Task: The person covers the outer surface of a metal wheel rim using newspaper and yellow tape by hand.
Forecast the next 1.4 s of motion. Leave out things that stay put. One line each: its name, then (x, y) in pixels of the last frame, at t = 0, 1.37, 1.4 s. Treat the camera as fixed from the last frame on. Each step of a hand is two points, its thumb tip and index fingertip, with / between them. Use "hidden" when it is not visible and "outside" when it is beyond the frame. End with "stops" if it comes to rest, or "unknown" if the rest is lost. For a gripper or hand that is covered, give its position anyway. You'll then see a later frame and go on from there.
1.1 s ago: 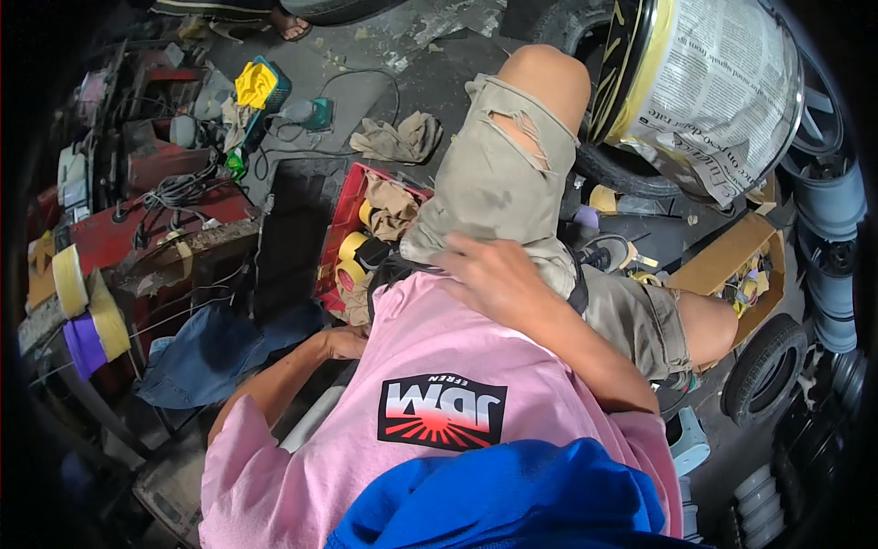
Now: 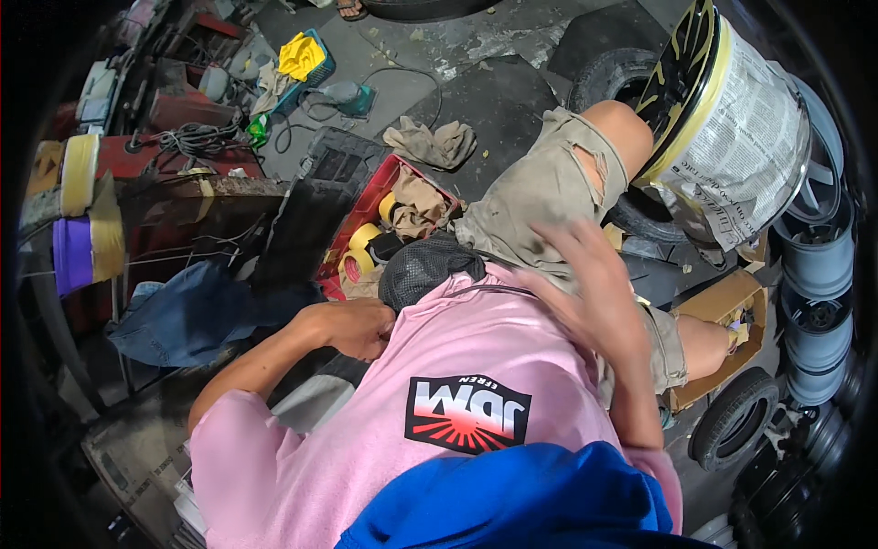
left hand: (377, 352)/(374, 343) (464, 276)/(447, 263) (462, 274)/(445, 262)
right hand: (526, 279)/(539, 250) (497, 295)/(499, 282) (493, 294)/(495, 280)

